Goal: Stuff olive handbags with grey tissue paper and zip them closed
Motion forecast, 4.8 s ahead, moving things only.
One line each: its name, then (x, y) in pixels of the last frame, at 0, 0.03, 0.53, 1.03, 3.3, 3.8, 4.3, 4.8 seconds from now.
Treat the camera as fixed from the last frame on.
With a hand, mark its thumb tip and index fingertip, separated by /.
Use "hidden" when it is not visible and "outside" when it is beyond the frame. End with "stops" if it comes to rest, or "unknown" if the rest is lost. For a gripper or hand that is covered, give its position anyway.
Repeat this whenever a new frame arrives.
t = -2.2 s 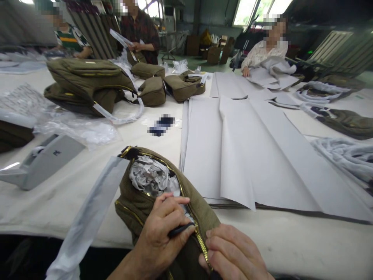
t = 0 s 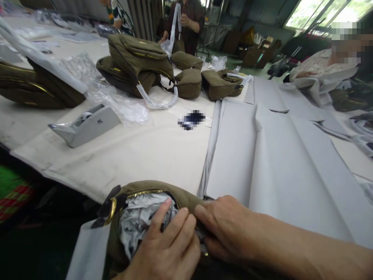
olive handbag with gold zipper: (169, 237) (169, 236) (171, 231) (177, 233) (193, 226) (191, 225) (191, 226) (192, 232)
crumpled grey tissue stuffing: (146, 222) (146, 221) (163, 215) (166, 203) (172, 198) (171, 201) (170, 206) (170, 208)
left hand: (194, 247)/(193, 242) (189, 247)/(191, 241) (170, 234)/(171, 239) (182, 223)/(177, 228) (220, 249)/(211, 252) (239, 277)/(234, 265) (234, 268)/(231, 273) outside/(236, 277)
right hand: (209, 237)/(205, 227) (207, 237)/(203, 228) (210, 218)/(206, 219) (195, 229)/(200, 232) unknown

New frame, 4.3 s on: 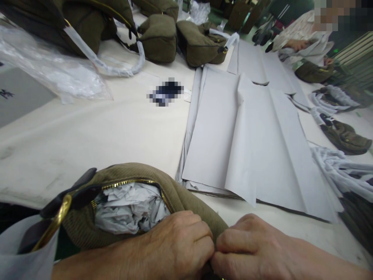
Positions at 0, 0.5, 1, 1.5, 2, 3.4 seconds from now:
olive handbag with gold zipper: (160, 226) (163, 230) (168, 230) (180, 235) (170, 237) (151, 207)
crumpled grey tissue stuffing: (131, 208) (133, 209) (135, 207) (137, 194) (117, 182) (125, 169)
left hand: (208, 260)/(205, 267) (211, 270)/(210, 268) outside/(213, 268) (188, 240)/(188, 240) (148, 203)/(147, 209) (96, 147)/(112, 148)
right hand: (226, 274)/outside outside outside outside (243, 279)/outside (140, 150)/(135, 140)

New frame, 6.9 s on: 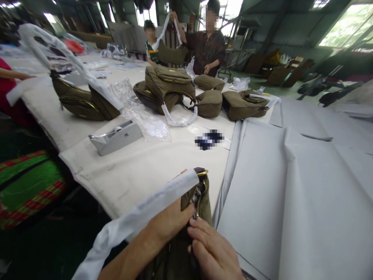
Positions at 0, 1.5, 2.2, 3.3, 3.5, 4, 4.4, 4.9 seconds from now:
olive handbag with gold zipper: (184, 237) (177, 230) (174, 240) (180, 230) (182, 232) (163, 225) (160, 232) (177, 233)
crumpled grey tissue stuffing: (196, 205) (188, 185) (199, 204) hidden hidden hidden hidden (204, 201)
left hand: (193, 202)/(195, 186) (186, 253)/(188, 257) (196, 239)/(197, 235) (199, 226)/(203, 222) (200, 225)/(205, 222) (189, 213)/(192, 204) (193, 220)/(197, 219) (200, 198)/(194, 202)
right hand: (197, 245)/(192, 247) (190, 214)/(185, 215) (195, 224)/(189, 226) (207, 217)/(204, 219) (206, 210)/(201, 209) (198, 200)/(196, 198) (207, 218)/(207, 214) (212, 198)/(216, 203)

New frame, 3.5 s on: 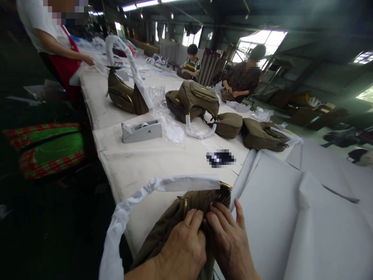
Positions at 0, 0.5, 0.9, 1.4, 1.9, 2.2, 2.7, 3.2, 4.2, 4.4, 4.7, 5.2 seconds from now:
olive handbag with gold zipper: (182, 237) (166, 223) (163, 229) (179, 236) (176, 237) (175, 235) (177, 231) (178, 230) (178, 233) (179, 233) (176, 253) (175, 187)
crumpled grey tissue stuffing: hidden hidden hidden (209, 216) (208, 209) (208, 206) (208, 200) (210, 199) hidden hidden hidden hidden
left hand: (199, 239)/(204, 237) (192, 222)/(196, 215) (194, 229)/(198, 231) (207, 211)/(199, 213) (210, 201)/(207, 198) (208, 197)/(206, 200) (200, 214)/(189, 204) (196, 212)/(193, 216) (199, 220)/(196, 226) (200, 229)/(198, 234) (203, 244)/(192, 235) (136, 160)/(140, 164)
right hand: (212, 224)/(205, 221) (205, 212)/(204, 209) (208, 233)/(209, 229) (217, 215)/(220, 222) (216, 216)/(210, 218) (214, 214)/(210, 218) (216, 203)/(211, 214) (207, 222)/(204, 210) (214, 220)/(212, 210) (227, 209)/(227, 200) (233, 208)/(240, 185) (209, 161)/(214, 156)

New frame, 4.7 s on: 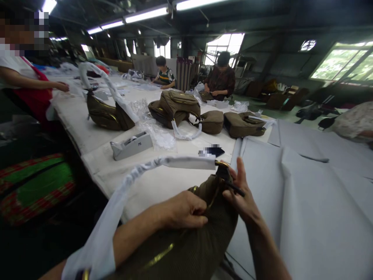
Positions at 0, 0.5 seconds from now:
olive handbag with gold zipper: (184, 237) (174, 188)
left hand: (205, 225)/(195, 220) (131, 172)/(136, 176)
right hand: (222, 188)/(225, 168) (199, 158)/(203, 152)

